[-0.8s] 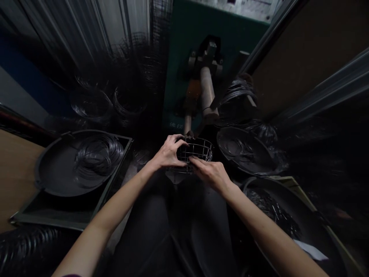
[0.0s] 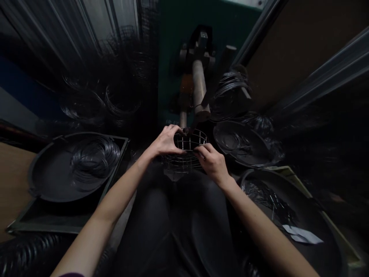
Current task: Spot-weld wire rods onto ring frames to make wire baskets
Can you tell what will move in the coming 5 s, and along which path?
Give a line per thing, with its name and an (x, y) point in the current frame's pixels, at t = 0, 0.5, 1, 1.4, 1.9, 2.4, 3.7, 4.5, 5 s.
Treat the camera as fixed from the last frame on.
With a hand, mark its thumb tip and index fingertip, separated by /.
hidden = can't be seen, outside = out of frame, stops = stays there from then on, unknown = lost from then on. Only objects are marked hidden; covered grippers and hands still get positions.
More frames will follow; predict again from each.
round wire basket frame: (187, 149) (184, 139) (180, 133) (177, 128) (177, 130) (178, 158) (187, 151) (184, 147) (184, 137)
left hand: (185, 152)/(183, 134) (185, 138)/(182, 121) (170, 151)/(161, 125) (167, 152)/(160, 126) (167, 153)/(158, 127) (169, 169)/(162, 140) (180, 161)/(182, 141) (179, 147)/(180, 129) (174, 143)/(167, 115)
right hand: (195, 150)/(192, 148) (195, 135)/(196, 136) (266, 195)/(265, 196) (259, 196)/(260, 200) (265, 217)/(264, 214) (271, 210)/(276, 215) (193, 159)/(187, 153) (196, 143)/(198, 144) (219, 148)/(210, 153)

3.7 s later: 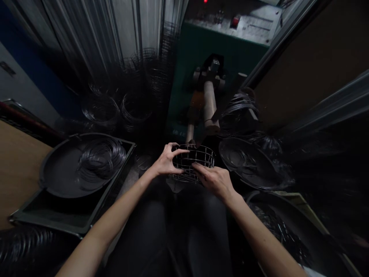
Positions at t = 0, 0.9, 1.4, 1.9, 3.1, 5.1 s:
round wire basket frame: (192, 162) (189, 158) (190, 149) (185, 155) (191, 160) (188, 147)
left hand: (184, 171)/(188, 152) (185, 158)/(187, 141) (180, 153)/(176, 126) (170, 161)/(161, 135) (178, 166)/(186, 149) (168, 159)/(162, 136)
right hand: (197, 171)/(192, 165) (202, 156)/(203, 157) (224, 164)/(214, 168) (217, 216)/(213, 209) (195, 167)/(190, 161) (250, 235)/(254, 239)

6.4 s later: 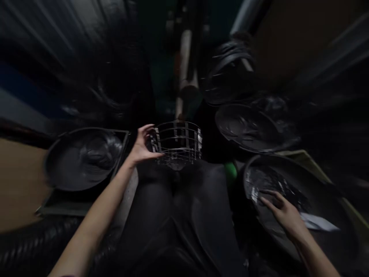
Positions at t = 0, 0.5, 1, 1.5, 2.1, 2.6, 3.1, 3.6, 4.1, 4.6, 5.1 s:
round wire basket frame: (177, 145) (179, 151) (181, 146) (180, 137) (177, 136) (176, 127) (169, 129) (174, 145) (182, 145) (180, 143) (179, 143)
left hand: (163, 155)/(153, 126) (172, 163)/(175, 144) (171, 157)/(173, 137) (173, 146)/(173, 126) (173, 137)/(172, 118) (173, 125)/(170, 106) (157, 139)/(146, 117) (167, 156)/(169, 138) (172, 157)/(172, 139) (173, 153)/(175, 145) (171, 153)/(174, 143)

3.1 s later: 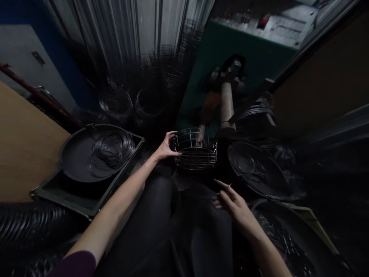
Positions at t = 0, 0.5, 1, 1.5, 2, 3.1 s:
round wire basket frame: (195, 149) (199, 166) (205, 169) (203, 165) (202, 165) (201, 154)
left hand: (183, 155)/(178, 133) (189, 174)/(196, 158) (194, 176)/(199, 160) (195, 173)/(199, 166) (194, 172)/(199, 164) (198, 158)/(199, 145)
right hand: (222, 188)/(217, 179) (199, 170)/(200, 172) (202, 177)/(200, 167) (206, 175)/(200, 168) (206, 174)/(201, 170) (213, 156)/(212, 156)

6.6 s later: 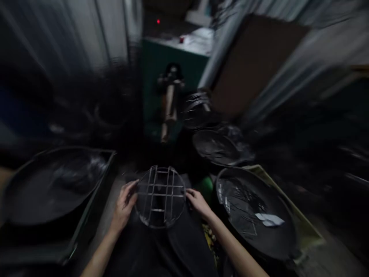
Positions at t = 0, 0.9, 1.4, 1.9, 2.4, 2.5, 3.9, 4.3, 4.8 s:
round wire basket frame: (161, 197) (164, 198) (166, 195) (172, 195) (171, 192) stops
wire ring with crossbars: hidden (201, 114) (184, 172) (173, 192) stops
plain wire ring: hidden hidden hidden hidden hidden hidden hidden (82, 173) (77, 164)
left hand: (136, 194)/(137, 183) (148, 178)/(149, 172) (135, 169)/(145, 164) (148, 183)/(147, 173) (149, 184)/(150, 174) (149, 184)/(150, 174) (100, 182)/(95, 182) (81, 182)/(76, 185) (39, 175)/(39, 171)

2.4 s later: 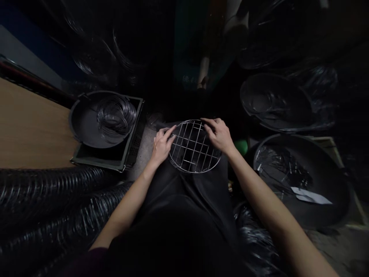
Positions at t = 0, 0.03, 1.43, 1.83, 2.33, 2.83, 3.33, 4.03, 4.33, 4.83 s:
round wire basket frame: (195, 147) (194, 147) (197, 147) (197, 147) (197, 147) (192, 149) (193, 152) (201, 148) (198, 155) (195, 151)
wire ring with crossbars: (195, 145) (194, 145) (197, 146) (197, 146) (197, 146) (193, 148) (194, 150) (201, 147) (198, 153) (195, 150)
plain wire ring: hidden hidden hidden (112, 120) (102, 109) (192, 148) (194, 148) (197, 146) (195, 153) (194, 150)
left hand: (173, 137)/(175, 127) (174, 137)/(176, 127) (129, 130)/(125, 130) (113, 128)/(110, 130) (72, 117)/(72, 113) (182, 124)/(185, 122) (181, 127)/(184, 123) (179, 127)/(184, 123) (176, 129)/(179, 127) (180, 130)/(183, 125)

